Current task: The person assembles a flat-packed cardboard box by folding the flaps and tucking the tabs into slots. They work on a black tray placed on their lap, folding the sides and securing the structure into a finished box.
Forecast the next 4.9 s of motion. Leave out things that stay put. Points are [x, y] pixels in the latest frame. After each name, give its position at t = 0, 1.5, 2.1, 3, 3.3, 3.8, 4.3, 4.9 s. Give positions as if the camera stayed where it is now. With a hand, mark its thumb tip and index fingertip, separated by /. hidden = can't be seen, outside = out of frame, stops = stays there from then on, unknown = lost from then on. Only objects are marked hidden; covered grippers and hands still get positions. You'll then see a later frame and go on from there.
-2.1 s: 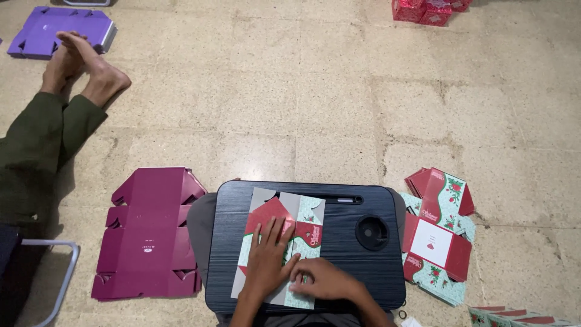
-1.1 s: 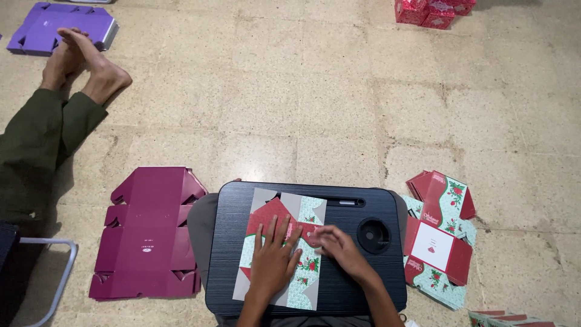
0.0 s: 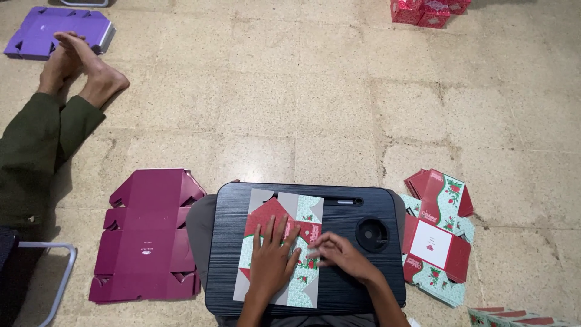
red and mint floral cardboard box blank: [280, 249] [278, 252] [315, 224] [338, 253] [337, 253] [340, 255] [337, 252] [296, 245]
left hand: [300, 249]/[299, 225] [287, 250]/[282, 243] [242, 244]/[243, 240] [281, 254]/[285, 245] [284, 264]/[287, 254] [284, 268]/[289, 263] [259, 241]/[263, 244] [264, 239]/[263, 241]
right hand: [321, 246]/[318, 243] [454, 181]/[452, 198] [374, 247]/[369, 255] [319, 207]/[315, 191] [309, 203]/[313, 208] [319, 194]/[318, 191] [391, 262]/[397, 258] [327, 280]/[311, 254]

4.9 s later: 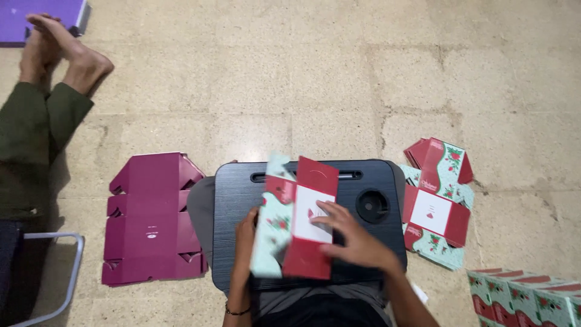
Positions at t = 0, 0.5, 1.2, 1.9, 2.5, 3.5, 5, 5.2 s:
red and mint floral cardboard box blank: [296, 218] [305, 227] [308, 220] [308, 223] [309, 225] [313, 232] [312, 192] [307, 196]
left hand: [264, 215]/[264, 216] [269, 210]/[272, 208] [275, 205]/[270, 200] [275, 208]/[271, 202] [276, 209]/[272, 203] [278, 227]/[285, 221] [300, 234]/[299, 232] [302, 235]/[302, 235]
right hand: [326, 249]/[310, 226] [295, 264]/[297, 231] [310, 238]/[321, 207] [308, 242]/[322, 207] [318, 223]/[337, 192] [290, 271]/[303, 229] [310, 267]/[320, 218] [322, 239]/[323, 209]

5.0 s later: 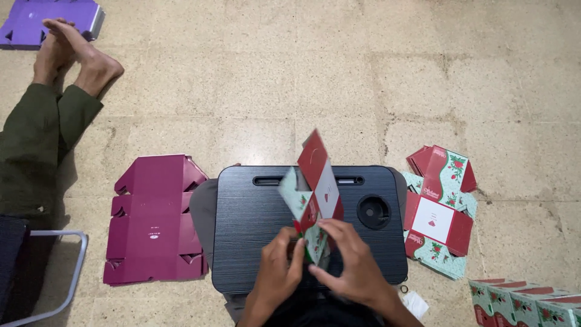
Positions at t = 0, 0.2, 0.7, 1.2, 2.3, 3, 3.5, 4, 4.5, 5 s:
red and mint floral cardboard box blank: [313, 198] [308, 203] [325, 188] [317, 183] [330, 209] [348, 199] stops
left hand: [300, 240]/[300, 237] [302, 241]/[303, 241] [282, 231]/[281, 230] [269, 233]/[267, 239] [275, 247]/[276, 239] [292, 229]/[283, 226] [298, 233]/[285, 224] [301, 235]/[284, 225] stops
right hand: [310, 273]/[320, 224] [322, 245]/[324, 215] [385, 197]/[381, 198] [323, 246]/[332, 254] [299, 240]/[305, 230] [301, 241]/[304, 219] [297, 246]/[303, 223] [298, 246]/[302, 224] [346, 243]/[359, 225] [328, 244]/[330, 219]

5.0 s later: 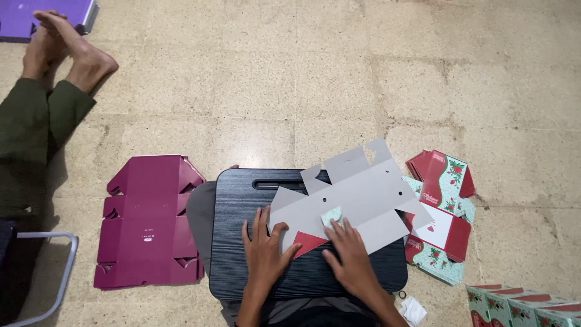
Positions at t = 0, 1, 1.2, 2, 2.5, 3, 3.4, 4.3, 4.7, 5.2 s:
red and mint floral cardboard box blank: [348, 203] [347, 204] [347, 204] [330, 211] [324, 210] [322, 212] [321, 214] [321, 213] [321, 213] [302, 225]
left hand: [301, 242]/[285, 229] [301, 242]/[285, 229] [301, 242]/[286, 229] [354, 262]/[344, 237] [333, 257]/[332, 231] [329, 254]/[326, 227] [332, 253]/[329, 228] [332, 253]/[328, 227] [332, 253]/[330, 223] [314, 264]/[312, 236]
right hand: [327, 250]/[328, 225] [312, 261]/[332, 227] [310, 263]/[331, 228] [313, 269]/[321, 234] [369, 248]/[374, 240] [335, 223]/[346, 199] [351, 223]/[345, 202] [338, 223]/[344, 200] [336, 225]/[345, 200] [374, 252]/[381, 227]

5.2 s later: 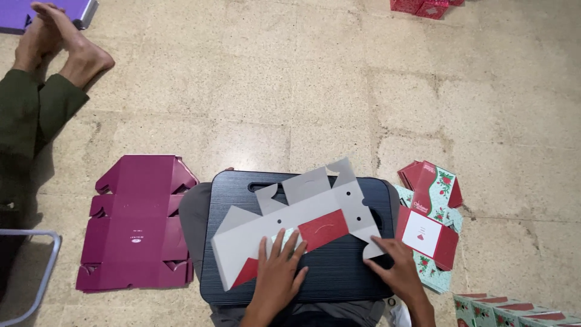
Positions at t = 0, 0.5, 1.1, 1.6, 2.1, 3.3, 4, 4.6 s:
red and mint floral cardboard box blank: [298, 229] [293, 221] [294, 220] [295, 219] [298, 220] [287, 215] [287, 224] [297, 223]
left hand: [309, 268]/[308, 240] [314, 238]/[308, 220] [316, 235]/[308, 220] [317, 235]/[309, 219] [319, 237]/[312, 220] [293, 243]/[281, 217] [305, 250]/[288, 224] [322, 269]/[308, 231]
right hand: [369, 257]/[375, 233] [357, 225]/[367, 211] [353, 215]/[371, 206] [365, 214]/[371, 209] [369, 226]/[375, 213] [320, 270]/[355, 241] [321, 282]/[315, 270] [315, 301]/[317, 298]

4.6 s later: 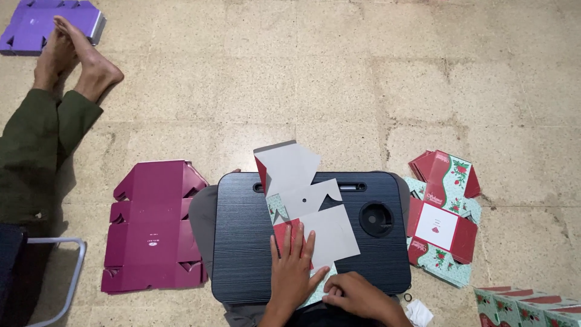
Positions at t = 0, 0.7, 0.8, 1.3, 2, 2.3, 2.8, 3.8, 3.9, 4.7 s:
red and mint floral cardboard box blank: [302, 223] [303, 223] [304, 223] [304, 224] [308, 226] [313, 232] [308, 233] [317, 230] [317, 231] [307, 232]
left hand: [329, 268]/[313, 231] [329, 267]/[314, 231] [328, 268]/[313, 231] [328, 267]/[314, 232] [329, 271]/[315, 235] [324, 299]/[325, 255] [326, 288]/[314, 241] [278, 281]/[309, 244] [280, 285]/[309, 246] [307, 289]/[301, 251]
right hand: [323, 300]/[326, 297] [321, 284]/[330, 296] [322, 287]/[329, 300] [323, 279]/[330, 288] [353, 251]/[369, 273] [336, 273]/[334, 266] [319, 256]/[311, 245] [306, 267]/[314, 269] [311, 258]/[316, 263] [309, 260]/[318, 263]

